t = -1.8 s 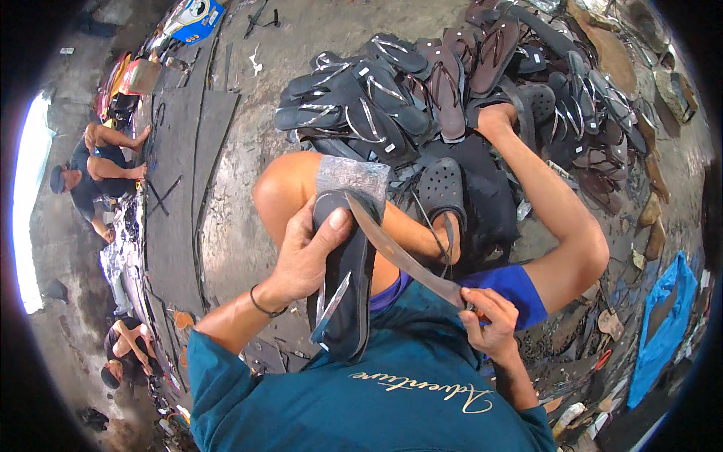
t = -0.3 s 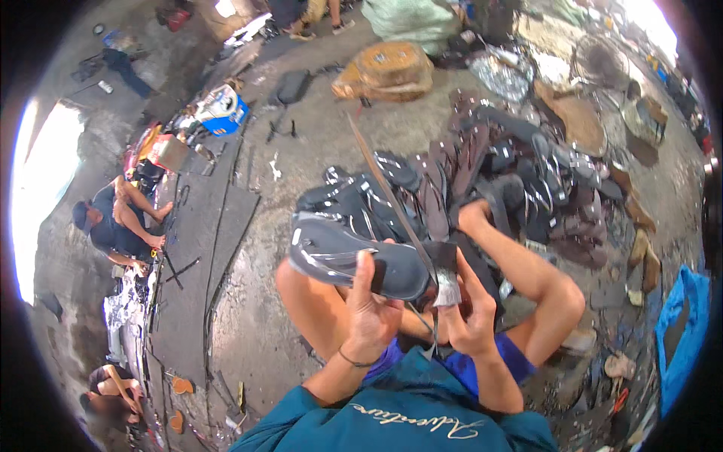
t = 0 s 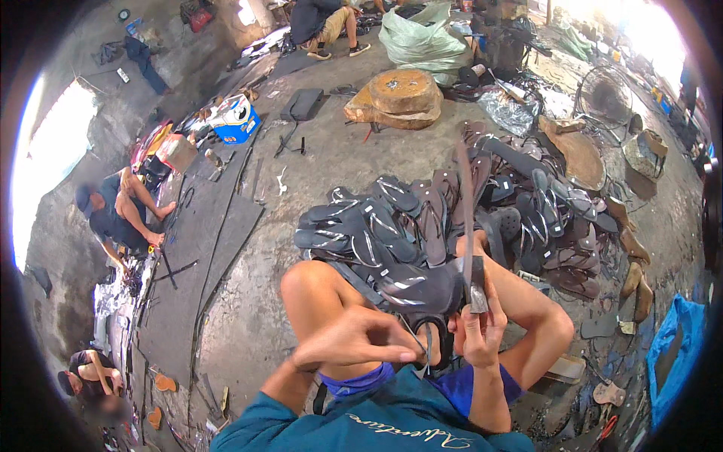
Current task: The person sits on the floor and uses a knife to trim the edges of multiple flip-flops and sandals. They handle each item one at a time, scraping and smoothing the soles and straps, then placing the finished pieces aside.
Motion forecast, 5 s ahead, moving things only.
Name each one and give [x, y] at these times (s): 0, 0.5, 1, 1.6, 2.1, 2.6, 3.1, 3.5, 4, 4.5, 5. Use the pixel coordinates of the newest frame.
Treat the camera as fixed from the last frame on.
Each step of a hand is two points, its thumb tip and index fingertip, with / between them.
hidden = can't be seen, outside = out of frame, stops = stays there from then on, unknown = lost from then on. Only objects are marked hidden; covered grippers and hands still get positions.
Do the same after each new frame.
long curved knife: [469, 232] [447, 241] [450, 248] [490, 212] [497, 220] [404, 293] [384, 329] [367, 320] [354, 303] [414, 246] [384, 347]
black flip-flop with silver straps: [418, 288] [416, 298] [421, 296] [445, 281] [420, 253] [369, 268] [357, 295] [353, 305] [351, 306] [382, 343] [345, 348]
left hand: [406, 347]/[403, 331] outside/[127, 410] outside/[139, 412] [392, 321]/[402, 313] [407, 248]/[442, 245] [371, 267]/[389, 265] [357, 315]/[370, 310] [358, 325]/[368, 323] [346, 321]/[371, 334] [388, 368]/[386, 354] [323, 272]/[337, 281]
right hand: [461, 307]/[476, 270] [455, 302]/[450, 304] [456, 306]/[452, 309] [483, 282]/[472, 277] [470, 305]/[468, 285] [429, 359]/[442, 342] [429, 387]/[438, 374] [408, 367]/[412, 354] [399, 344]/[403, 325] [401, 306]/[407, 301] [419, 401]/[422, 383]

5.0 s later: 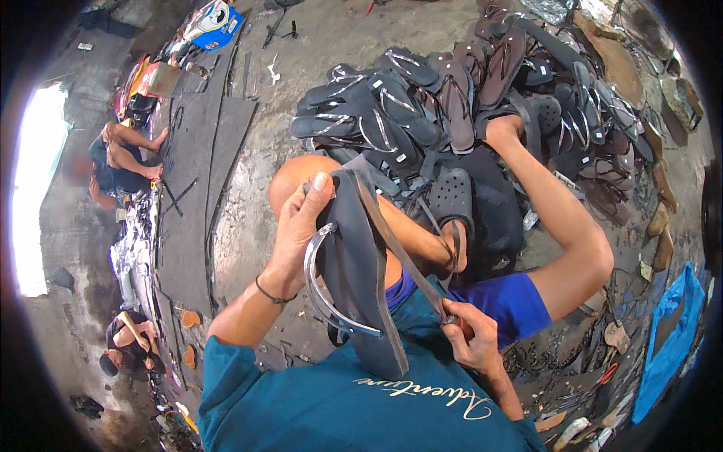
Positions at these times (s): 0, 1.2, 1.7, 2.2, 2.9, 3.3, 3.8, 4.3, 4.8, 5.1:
long curved knife: [404, 258] [456, 187] [416, 301] [357, 274] [464, 140] [458, 251] [392, 222] [394, 246] [350, 160] [397, 131]
black flip-flop with silver straps: [356, 271] [338, 239] [348, 313] [369, 321] [369, 186] [373, 197] [360, 221] [358, 226] [366, 232] [389, 254]
left hand: [318, 172]/[339, 181] [345, 201]/[348, 171] [376, 304]/[386, 261] [411, 332]/[422, 292] [357, 199]/[392, 183] [386, 191]/[400, 181] [375, 239]/[387, 224] [361, 252]/[379, 242] [367, 265]/[385, 245] [392, 294]/[396, 264]
right hand: [444, 326]/[448, 304] [491, 270]/[495, 244] [489, 340]/[490, 314] [451, 316]/[451, 287] [481, 259]/[473, 216] [483, 315]/[494, 297] [440, 285]/[447, 264] [442, 297]/[447, 278] [398, 214]/[403, 194] [406, 174]/[402, 174]

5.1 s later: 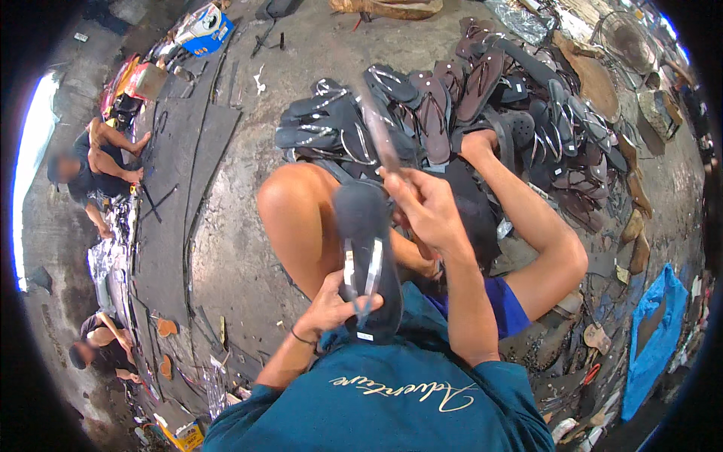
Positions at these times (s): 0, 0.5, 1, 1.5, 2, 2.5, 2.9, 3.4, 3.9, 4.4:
long curved knife: [382, 141] [393, 227] [367, 213] [508, 150] [614, 278] [533, 307] [570, 310] [573, 304] hidden hidden
black flip-flop with silver straps: [367, 262] [348, 277] [349, 285] [424, 151] [563, 117] stops
brown flip-flop with glossy straps: [434, 118] [434, 118] [434, 118] [434, 118] [434, 118] [434, 118] [439, 107] [433, 102] [430, 87] [423, 72]
left hand: [373, 295]/[376, 268] [330, 195]/[350, 198] [346, 217]/[356, 207] [413, 90]/[430, 94] [424, 122]/[424, 121] [428, 125]/[414, 119] [438, 131]/[412, 124] [436, 132]/[407, 118] [448, 129]/[420, 109] [447, 95]/[405, 87]
right hand: [389, 181]/[384, 181] [435, 289]/[445, 263] [416, 273]/[422, 244] [489, 204]/[490, 205] [609, 283]/[602, 278] [519, 326]/[515, 327] [551, 313]/[564, 309] [548, 313]/[561, 307] [524, 322]/[536, 312] [514, 326]/[521, 321]

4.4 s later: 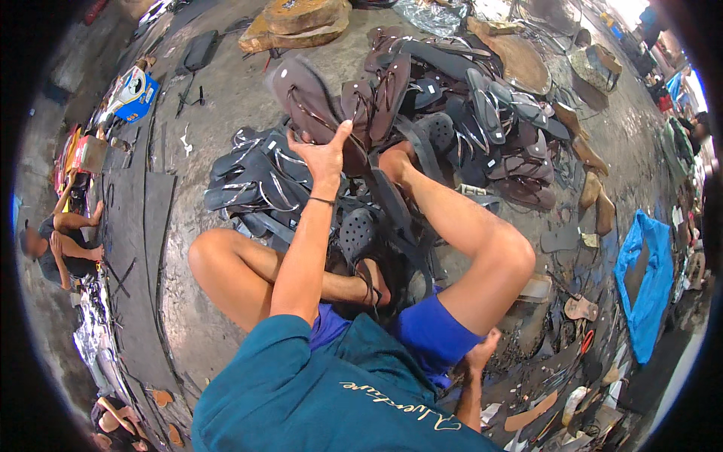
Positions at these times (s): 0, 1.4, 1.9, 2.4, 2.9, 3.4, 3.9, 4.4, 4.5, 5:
long curved knife: hidden [415, 250] [337, 306] [284, 248] [338, 149] [392, 183] [317, 330] [299, 265] [323, 300] [296, 233]
brown flip-flop with glossy straps: [314, 111] [317, 227] [246, 260] [243, 259] [274, 274] [265, 290] [289, 314] [278, 316] [276, 313] [287, 311]
left hand: [355, 121]/[316, 122] [313, 205]/[331, 205] [271, 252]/[282, 246] [273, 261]/[286, 258] [301, 288]/[299, 273] [261, 220]/[263, 206] [261, 244]/[277, 244] [255, 248]/[260, 233] [256, 247]/[258, 233] [273, 254]/[268, 238]
right hand: [487, 327]/[494, 320] [439, 330]/[450, 305] [386, 352]/[387, 332] [338, 297]/[337, 275] [341, 172]/[339, 169] [396, 258]/[393, 231] [376, 359]/[376, 336] [358, 325]/[360, 300] [372, 342]/[373, 319] [354, 296]/[356, 274]

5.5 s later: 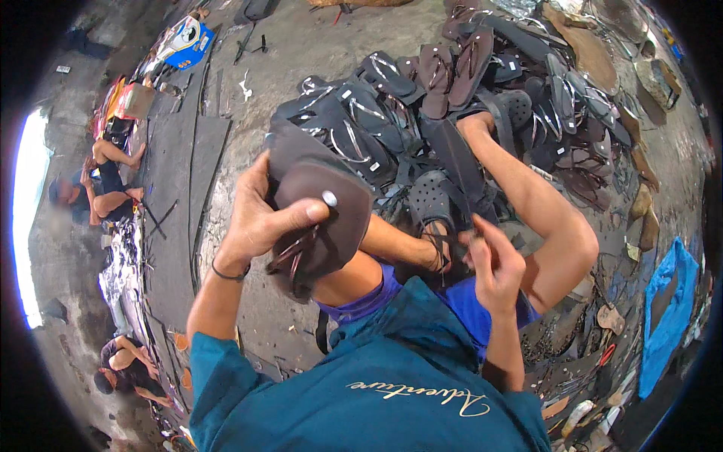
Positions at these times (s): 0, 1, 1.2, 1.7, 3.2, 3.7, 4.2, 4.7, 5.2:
long curved knife: [400, 222] [446, 305] [439, 154] [429, 186] [311, 176] [294, 160] [303, 118] [460, 147] [391, 325]
brown flip-flop with glossy straps: [319, 220] [379, 326] [363, 232] [379, 189] [331, 223] [324, 215] [333, 225] [364, 257] [361, 277]
left hand: [326, 206]/[311, 155] [403, 341]/[409, 289] [381, 346]/[375, 286] [372, 194]/[388, 184] [340, 267]/[348, 241] [322, 253]/[341, 238] [344, 275]/[352, 248] [339, 189]/[346, 187] [311, 176]/[338, 200]
right hand: [472, 241]/[472, 221] [452, 322]/[438, 290] [458, 272]/[443, 233] [450, 275]/[451, 245] [377, 223]/[378, 205] [363, 199]/[361, 184] [345, 145]/[350, 133] [455, 218]/[449, 200] [454, 353]/[457, 331]

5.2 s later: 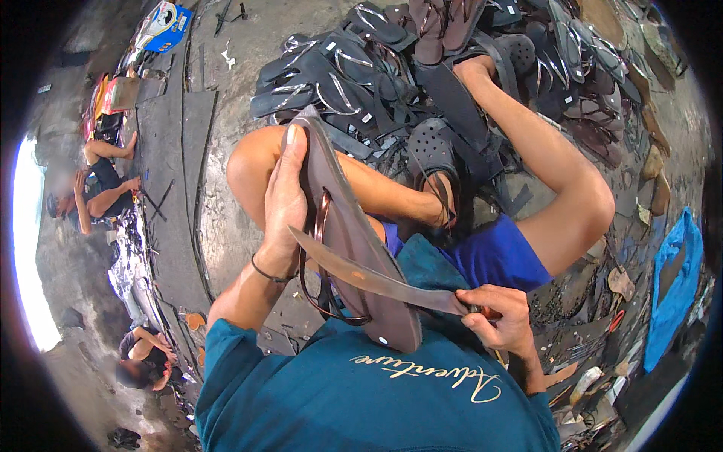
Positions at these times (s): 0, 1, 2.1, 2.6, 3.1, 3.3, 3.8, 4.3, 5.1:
long curved knife: [390, 288] [371, 226] [311, 85] [375, 137] [387, 191] [397, 210] [472, 99] [565, 93] [364, 103]
brown flip-flop with glossy straps: [352, 237] [295, 246] [320, 181] [327, 119] [359, 157] [360, 163] [399, 124] outside outside
brown flip-flop with glossy straps: [454, 107] [454, 107] [454, 107] [454, 107] [454, 107] [454, 107] [454, 107] [449, 96] [354, 102]
left hand: [287, 130]/[322, 154] [293, 202]/[310, 187] [344, 337]/[340, 263] [314, 107]/[359, 91] [351, 178]/[373, 162] [346, 189]/[367, 172] [397, 150]/[408, 140] [477, 125]/[442, 103] [378, 155]/[372, 135]
right hand: [460, 319]/[462, 294] [436, 270]/[445, 243] [418, 200]/[409, 139] [437, 218]/[457, 193] [455, 267]/[465, 242] [459, 277]/[466, 256] [462, 166]/[456, 166] [551, 98]/[541, 89] [414, 181]/[431, 160]

